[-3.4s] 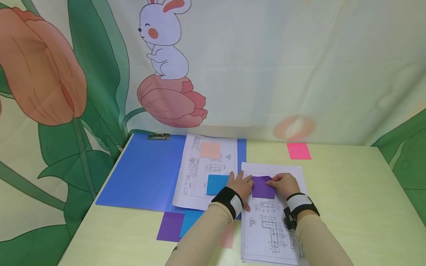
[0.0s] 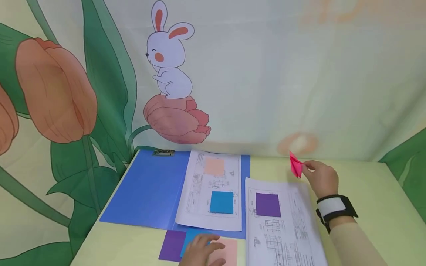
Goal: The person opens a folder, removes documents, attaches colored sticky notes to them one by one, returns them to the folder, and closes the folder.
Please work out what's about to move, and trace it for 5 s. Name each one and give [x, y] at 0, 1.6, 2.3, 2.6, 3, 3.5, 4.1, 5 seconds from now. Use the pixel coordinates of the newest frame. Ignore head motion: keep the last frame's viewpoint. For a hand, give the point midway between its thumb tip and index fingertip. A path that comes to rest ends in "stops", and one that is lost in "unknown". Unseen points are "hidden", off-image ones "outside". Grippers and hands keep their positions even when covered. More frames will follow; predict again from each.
hot pink sticky note pad: [296, 166] [148, 241] [159, 243] stops
hot pink sticky note: hidden [308, 255] [281, 252] [270, 251] [295, 246] [291, 251] stops
left hand: [222, 235] [155, 215] unknown
right hand: [288, 167] [308, 237] unknown

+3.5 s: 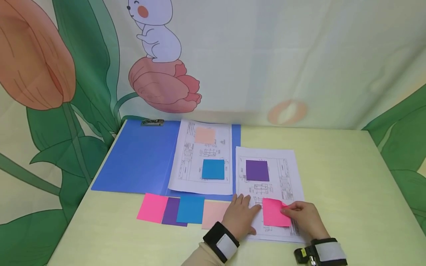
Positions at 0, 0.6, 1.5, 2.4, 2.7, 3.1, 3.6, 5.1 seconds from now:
purple sticky note: [257, 171] [257, 171] [257, 171] [257, 171] [257, 171] [257, 171] [209, 133] [194, 141]
hot pink sticky note: [276, 213] [276, 215] [276, 215] [276, 214] [276, 214] [276, 214] [206, 173] [201, 177]
technical drawing sheet: [270, 191] [270, 191] [270, 191] [270, 191] [270, 191] [272, 190] [207, 154] [199, 157]
peach sticky note pad: [214, 214] [214, 214] [214, 214] [214, 214] [214, 214] [214, 214] [214, 214] [223, 220]
left hand: [248, 210] [249, 210] [250, 205] [252, 216] [238, 216] [231, 210] [170, 167] [225, 224]
right hand: [270, 203] [271, 204] [271, 204] [282, 201] [283, 200] [291, 210] [285, 214] unknown

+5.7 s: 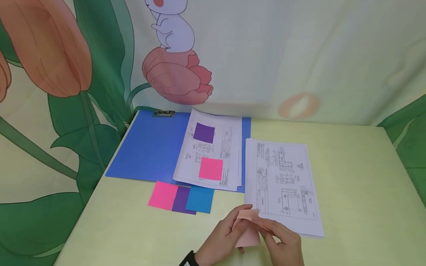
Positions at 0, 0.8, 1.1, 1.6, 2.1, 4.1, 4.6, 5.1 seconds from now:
peach sticky note pad: [247, 231] [227, 203] [225, 200] stops
peach sticky note: [250, 215] [304, 209] [276, 216] [279, 176] [278, 158] [278, 151] [278, 158] [278, 158]
left hand: [242, 204] [215, 189] [238, 202] [255, 169] [255, 168] [257, 164] [255, 171] [164, 189]
right hand: [247, 212] [288, 199] [267, 207] [273, 167] [274, 153] unknown

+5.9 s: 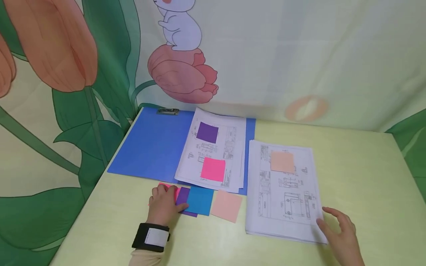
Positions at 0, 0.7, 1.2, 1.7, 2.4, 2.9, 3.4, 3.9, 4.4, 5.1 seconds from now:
purple sticky note pad: [184, 199] [183, 199] [240, 212] [254, 218] [248, 220] [181, 195] [186, 199] stops
purple sticky note: hidden hidden hidden [255, 213] [281, 208] [322, 208] [275, 219] [305, 202] [298, 207] [298, 206]
left hand: [181, 190] [181, 189] [228, 194] [242, 199] [238, 194] [177, 182] unknown
right hand: [303, 203] [285, 215] [238, 218] [252, 218] [278, 203] [306, 203] [271, 214] [294, 190] [291, 192] [290, 193]

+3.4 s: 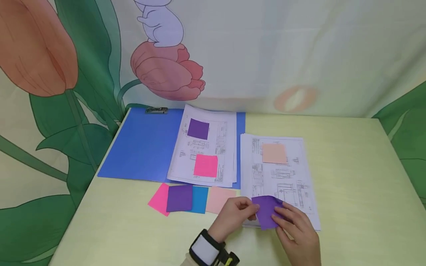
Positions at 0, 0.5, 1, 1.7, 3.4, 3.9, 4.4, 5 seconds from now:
peach sticky note: [274, 153] [274, 153] [274, 153] [274, 153] [274, 153] [274, 153] [264, 143] [206, 129]
purple sticky note: [268, 211] [297, 192] [292, 197] [291, 196] [293, 198] [293, 198] [260, 186] [213, 165]
technical drawing sheet: [277, 180] [277, 180] [277, 180] [277, 180] [277, 180] [280, 180] [258, 166] [205, 148]
right hand: [264, 206] [287, 181] [284, 183] [283, 184] [294, 186] [293, 182] [292, 182] [293, 188]

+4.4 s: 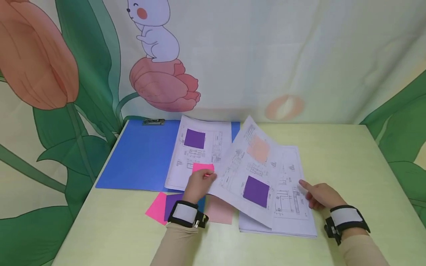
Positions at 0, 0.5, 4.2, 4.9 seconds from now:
peach sticky note: [258, 149] [202, 138] stops
purple sticky note: [256, 191] [209, 172] [213, 170] [213, 170]
technical drawing sheet: [253, 171] [202, 156] stops
hot pink sticky note: hidden hidden [251, 209] [273, 160]
left hand: [211, 171] [170, 164] [238, 196] [251, 166]
right hand: [287, 187] [288, 193] [242, 206] [267, 150]

